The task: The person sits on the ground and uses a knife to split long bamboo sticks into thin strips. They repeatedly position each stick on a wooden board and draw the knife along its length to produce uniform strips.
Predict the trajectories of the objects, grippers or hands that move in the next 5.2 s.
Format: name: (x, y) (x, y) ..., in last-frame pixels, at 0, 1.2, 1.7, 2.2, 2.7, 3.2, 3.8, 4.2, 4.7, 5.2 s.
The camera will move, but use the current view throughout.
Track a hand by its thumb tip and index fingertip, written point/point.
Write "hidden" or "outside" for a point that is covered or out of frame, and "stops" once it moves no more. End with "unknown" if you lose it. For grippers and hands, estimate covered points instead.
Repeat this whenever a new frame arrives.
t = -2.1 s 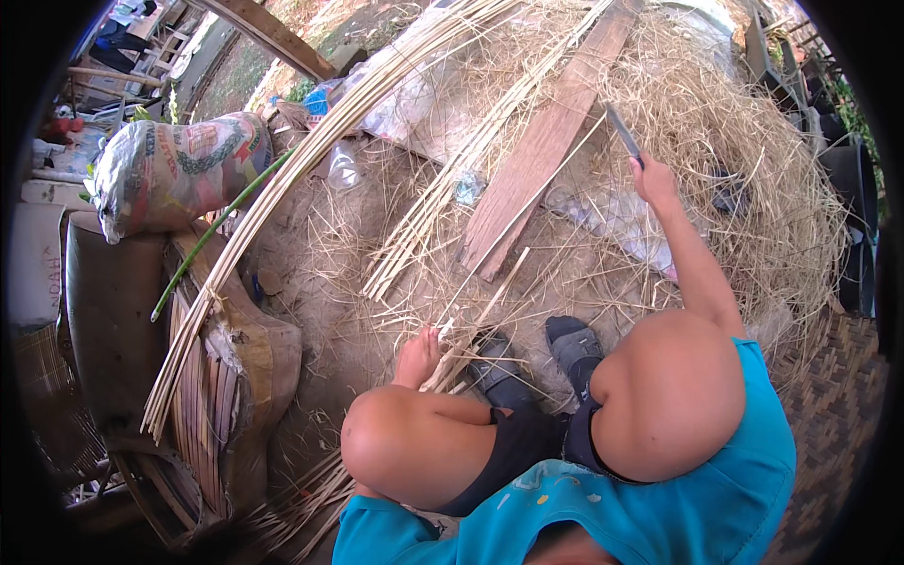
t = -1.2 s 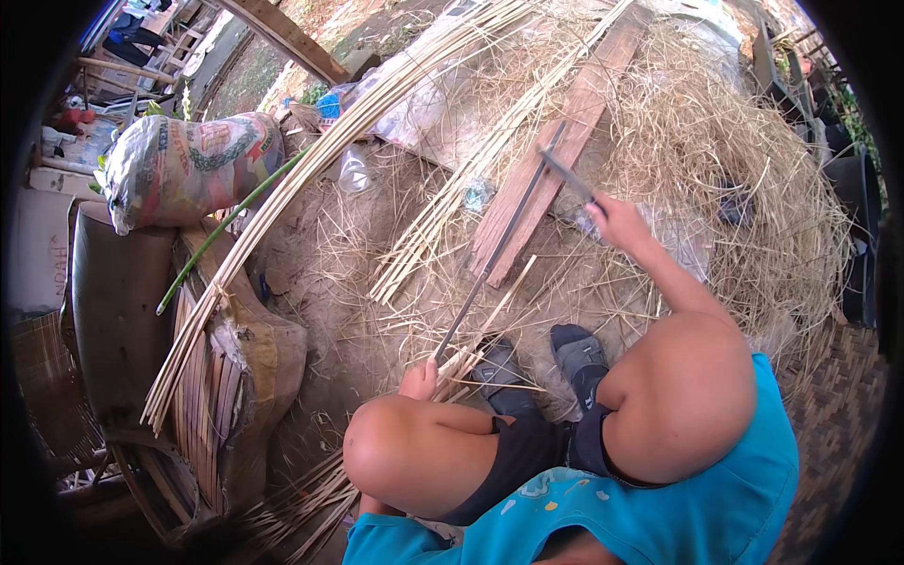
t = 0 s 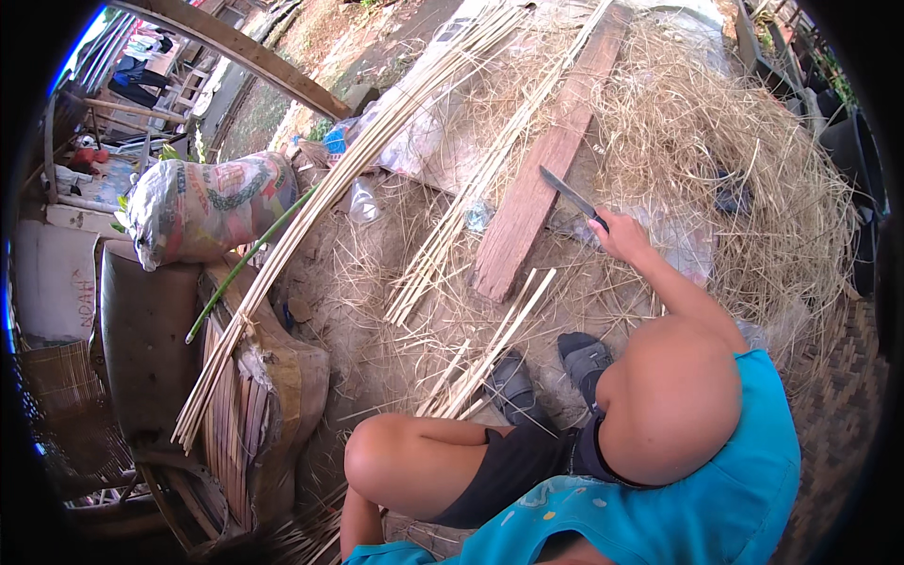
knife with black handle: (573, 198) (582, 228) (581, 226) (584, 226) (527, 313) (537, 210) (480, 350) (485, 332) (534, 262) (579, 192)
thin bamboo strip: hidden (500, 146) (460, 160) (389, 124) (560, 147) (570, 159) (567, 159) (563, 166) (562, 165) (567, 159)
left hand: (410, 421)/(412, 436) (440, 235)/(434, 236) (408, 235)/(393, 238) (341, 198)/(325, 198) (530, 184)/(529, 198) (568, 164)/(563, 167) (561, 161)/(561, 174) (565, 162)/(564, 178) (569, 163)/(564, 178) (482, 294)/(472, 315)
right hand: (595, 223)/(599, 211) (597, 263)/(604, 244) (595, 260)/(603, 241) (596, 261)/(606, 241) (547, 332)/(541, 324) (552, 281)/(551, 269) (542, 341)/(537, 337) (545, 350)/(537, 342) (527, 357)/(517, 351) (594, 245)/(593, 218)

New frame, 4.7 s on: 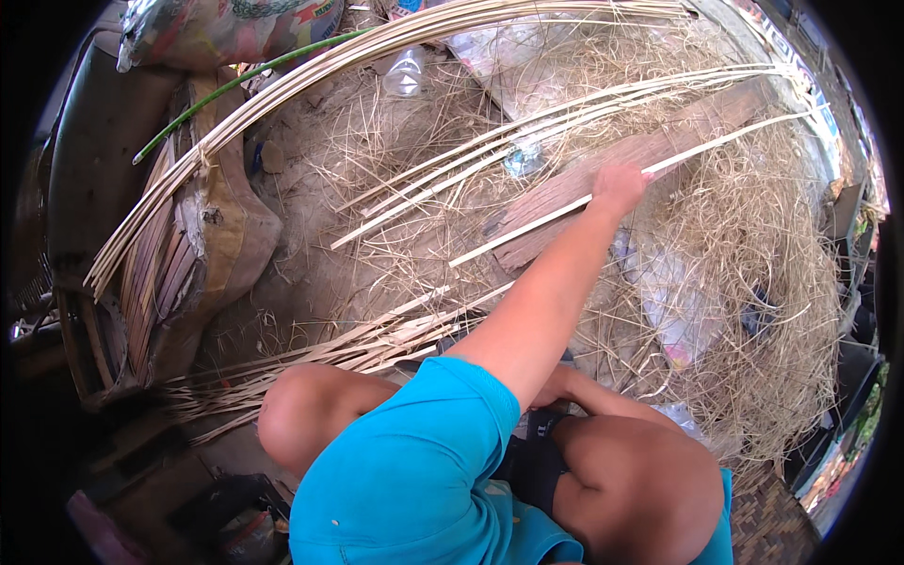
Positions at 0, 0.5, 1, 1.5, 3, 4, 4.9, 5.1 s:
knife with black handle: (563, 251) (645, 212) (519, 258) (593, 214) (533, 255) (560, 232) (534, 236) (736, 216)
thin bamboo strip: (643, 172) (657, 176) (650, 172) (631, 178) (639, 177) (620, 170) (595, 182) (634, 181)
left hand: (652, 177)/(634, 184) (489, 252)/(464, 264) (481, 268)/(465, 271) (455, 274)/(442, 292) (431, 278)/(421, 290) (422, 280)/(413, 292) (437, 287)/(419, 288) (410, 292)/(396, 296)
right hand: (508, 351)/(499, 337) (627, 271)/(641, 245) (616, 249)/(623, 239) (605, 272)/(609, 257) (607, 264)/(611, 245) (565, 286)/(572, 260) (567, 289)/(572, 267) (707, 228)/(713, 223)

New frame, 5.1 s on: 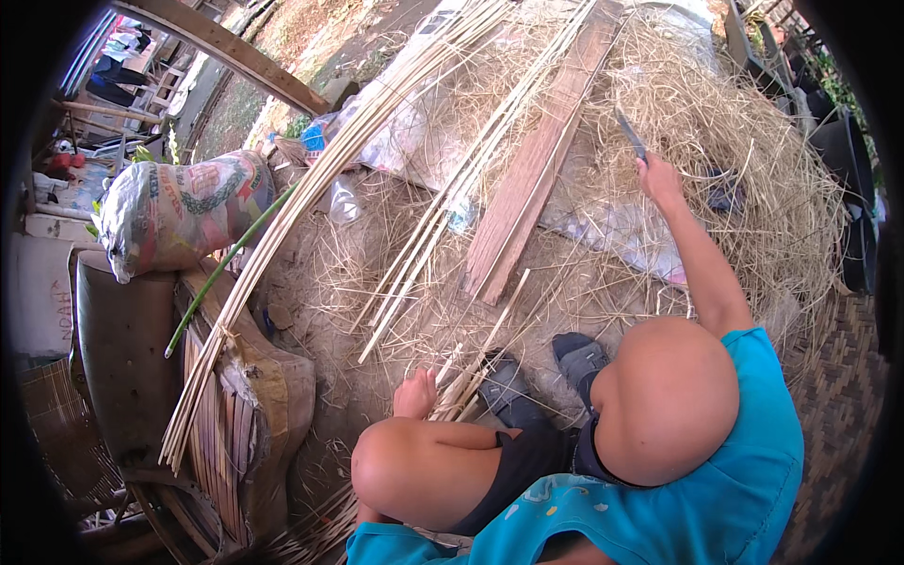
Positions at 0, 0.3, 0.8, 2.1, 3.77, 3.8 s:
knife with black handle: (631, 137) (488, 296) (564, 174) (612, 139) (536, 204) (531, 209)
thin bamboo strip: (541, 179) (519, 194) (531, 197) (524, 195) (512, 226) (509, 227)
left hand: (432, 372)/(425, 381) (428, 384)/(431, 395) (436, 374)/(441, 388) (441, 359)/(437, 370) (424, 392)/(429, 408) (432, 377)/(438, 394)
right hand: (617, 165)/(621, 158) (543, 278)/(538, 257) (574, 210)/(578, 200) (613, 177)/(615, 173) (562, 228)/(564, 211) (562, 229)/(564, 213)

